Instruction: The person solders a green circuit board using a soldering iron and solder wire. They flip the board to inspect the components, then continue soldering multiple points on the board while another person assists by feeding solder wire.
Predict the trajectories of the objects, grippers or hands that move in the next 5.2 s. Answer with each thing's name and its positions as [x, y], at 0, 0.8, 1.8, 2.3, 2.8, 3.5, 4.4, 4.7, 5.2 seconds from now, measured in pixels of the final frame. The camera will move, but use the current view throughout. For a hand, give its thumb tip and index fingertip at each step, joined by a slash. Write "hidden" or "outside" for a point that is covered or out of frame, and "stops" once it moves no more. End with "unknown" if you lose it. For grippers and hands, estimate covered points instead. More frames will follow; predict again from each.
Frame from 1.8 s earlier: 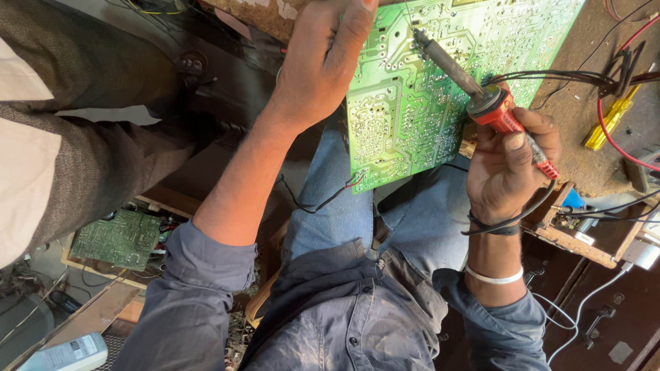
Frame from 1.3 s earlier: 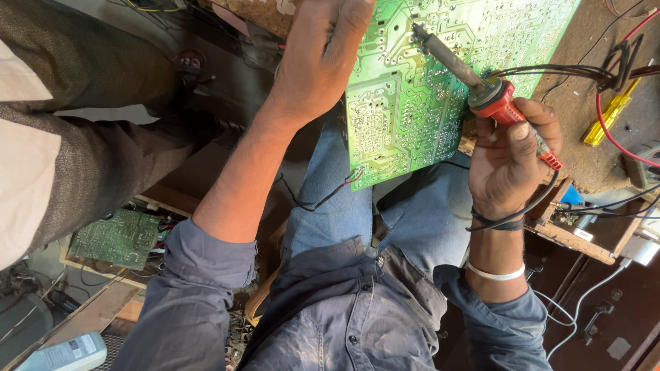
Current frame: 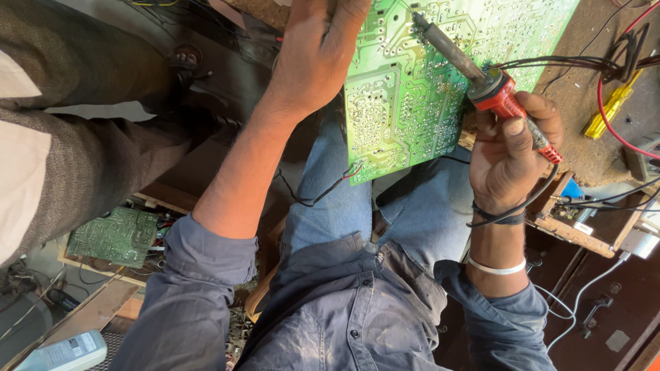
red-handled soldering iron: [490, 89] [488, 88] [482, 97] [485, 93] [485, 93] [508, 94] [504, 74] [509, 80] [504, 75]
small solder wire spool: hidden hidden hidden hidden hidden hidden hidden outside [275, 23]
large green circuit board: [440, 64] [439, 66] [440, 62] [443, 58] [446, 59] [462, 63] [455, 58] stops
left hand: [357, 5]/outside [356, 3]/[354, 31] outside/[351, 12] outside/[357, 7] outside [343, 17]/outside unknown
right hand: [519, 124]/[525, 107] [517, 124]/[524, 107] [514, 126]/[517, 110] [517, 125]/[521, 105] [517, 124]/[523, 103] [542, 128]/[543, 104] [525, 121]/[528, 93] [529, 126]/[531, 98] [527, 121]/[529, 94]

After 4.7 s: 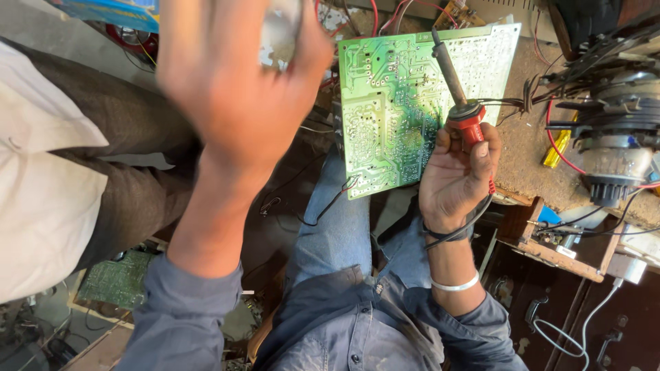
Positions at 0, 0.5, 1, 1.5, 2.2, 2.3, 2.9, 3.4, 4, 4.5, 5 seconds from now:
red-handled soldering iron: [465, 114] [462, 111] [450, 122] [439, 124] [440, 126] [440, 126] [440, 125] [443, 123] [439, 125] stops
small solder wire spool: [280, 26] [282, 77] [283, 110] [284, 132] [290, 123] [291, 123] [296, 117] [298, 112] [301, 111] [301, 119] [304, 116]
left hand: [314, 30]/[270, 23] [313, 137]/[304, 140] [324, 135]/[323, 142] [322, 107]/[310, 123] [328, 101]/[314, 116] [329, 101]/[315, 115] [333, 93]/[320, 111] [336, 89]/[322, 103] [340, 88]/[324, 104] [339, 95]/[324, 110] [345, 91]/[325, 108]
right hand: [486, 148]/[486, 127] [485, 145]/[484, 125] [475, 145]/[474, 128] [469, 144]/[469, 132] [466, 149]/[470, 137] stops

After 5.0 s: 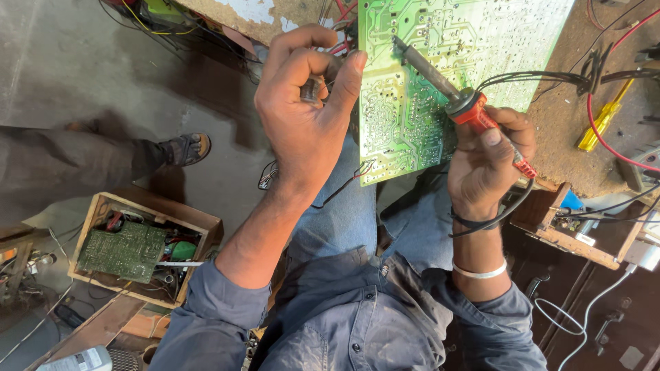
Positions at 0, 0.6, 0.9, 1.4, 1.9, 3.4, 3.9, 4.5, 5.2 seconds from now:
red-handled soldering iron: [466, 105] [467, 106] [467, 106] [466, 107] [472, 111] [470, 106] [476, 101] [471, 106] [460, 118]
small solder wire spool: [311, 91] [319, 84] [321, 79] [327, 75] [328, 86] [328, 83] [328, 81] [330, 79] [337, 76]
left hand: [363, 61]/[337, 81] [372, 58]/[345, 74] [373, 50]/[348, 67] [379, 45]/[354, 59] [380, 60]/[353, 74] [376, 50]/[351, 61] [380, 52]/[350, 60] [382, 47]/[351, 55] [384, 49]/[356, 51]
right hand: [495, 134]/[501, 117] [496, 134]/[503, 116] [496, 135]/[502, 118] [497, 135]/[502, 119] [504, 139]/[507, 121] [502, 133]/[508, 114] [511, 126]/[512, 110] [504, 133]/[506, 113] [489, 151]/[489, 134]

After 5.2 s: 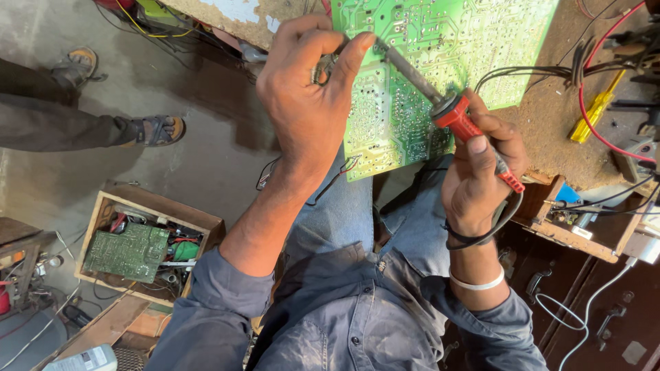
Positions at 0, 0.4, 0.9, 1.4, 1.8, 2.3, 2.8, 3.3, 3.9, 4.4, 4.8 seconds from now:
red-handled soldering iron: [450, 110] [453, 112] [457, 109] [457, 107] [458, 101] [459, 114] [454, 118] [462, 109] [466, 102] stops
small solder wire spool: [324, 70] [328, 84] hidden hidden hidden [311, 117] [316, 110] [316, 107] [317, 102] [320, 101] [323, 99]
large green circuit board: [429, 64] [437, 65] [437, 65] [437, 65] [437, 65] [442, 75] [439, 78] [437, 80] [432, 78] stops
left hand: [369, 42]/[342, 45] [370, 52]/[347, 60] [357, 117]/[339, 126] [360, 216]/[345, 215] [362, 189]/[351, 188] [347, 100]/[333, 97] [353, 97]/[336, 98] [351, 95]/[334, 96] [352, 90]/[335, 90] [354, 88]/[338, 90] [356, 88]/[340, 89]
right hand: [480, 142]/[479, 126] [483, 139]/[484, 123] [486, 138]/[484, 118] [489, 135]/[485, 118] [487, 134]/[484, 115] [487, 141]/[484, 123] [484, 144]/[480, 129] [497, 132]/[493, 119] [506, 120]/[496, 114] [511, 115]/[503, 103] [507, 121]/[499, 109]

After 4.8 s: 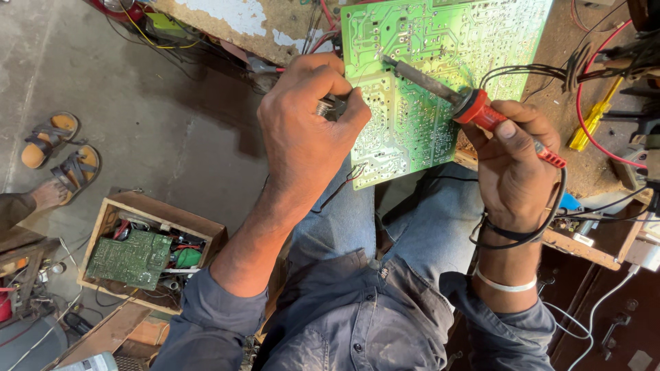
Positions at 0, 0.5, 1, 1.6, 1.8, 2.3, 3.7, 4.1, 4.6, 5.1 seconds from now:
red-handled soldering iron: [469, 106] [467, 109] [472, 114] [464, 112] [461, 112] [460, 114] [459, 118] [463, 116] [477, 122] [473, 123]
large green circuit board: [433, 85] [433, 86] [434, 86] [432, 85] [430, 86] [431, 84] [431, 91] [439, 98] stops
left hand: [359, 95]/[344, 96] [360, 93]/[344, 93] [366, 90]/[348, 93] [373, 92]/[356, 95] [374, 90]/[355, 93] [377, 89]/[356, 94] [381, 86]/[361, 87] [392, 128]/[374, 124] outside outside
right hand: [509, 126]/[501, 115] [503, 132]/[499, 118] [507, 138]/[504, 121] [495, 137]/[494, 119] [495, 137]/[493, 119] [491, 141]/[490, 122] [488, 143]/[486, 123] [494, 145]/[492, 127] [514, 149]/[505, 128] [509, 150]/[501, 131]

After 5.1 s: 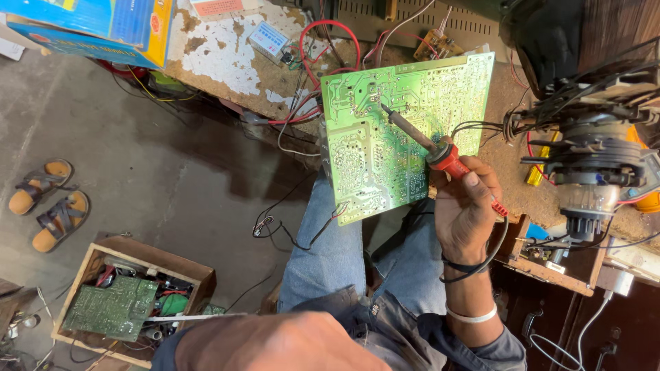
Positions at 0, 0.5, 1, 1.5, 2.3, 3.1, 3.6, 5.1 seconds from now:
small solder wire spool: hidden [294, 223] [306, 178] [308, 177] [310, 172] [310, 168] [310, 168] [314, 156]
left hand: outside [321, 221]/[307, 226] [331, 165]/[322, 169] [335, 163]/[327, 163] [337, 161]/[329, 161] [338, 157]/[330, 154] [338, 158]/[330, 155] [342, 146]/[334, 143]
right hand: [474, 178]/[466, 162] [467, 179]/[461, 162] [462, 177]/[455, 162] [460, 177]/[455, 162] [462, 175]/[459, 158] [470, 167]/[466, 152] stops

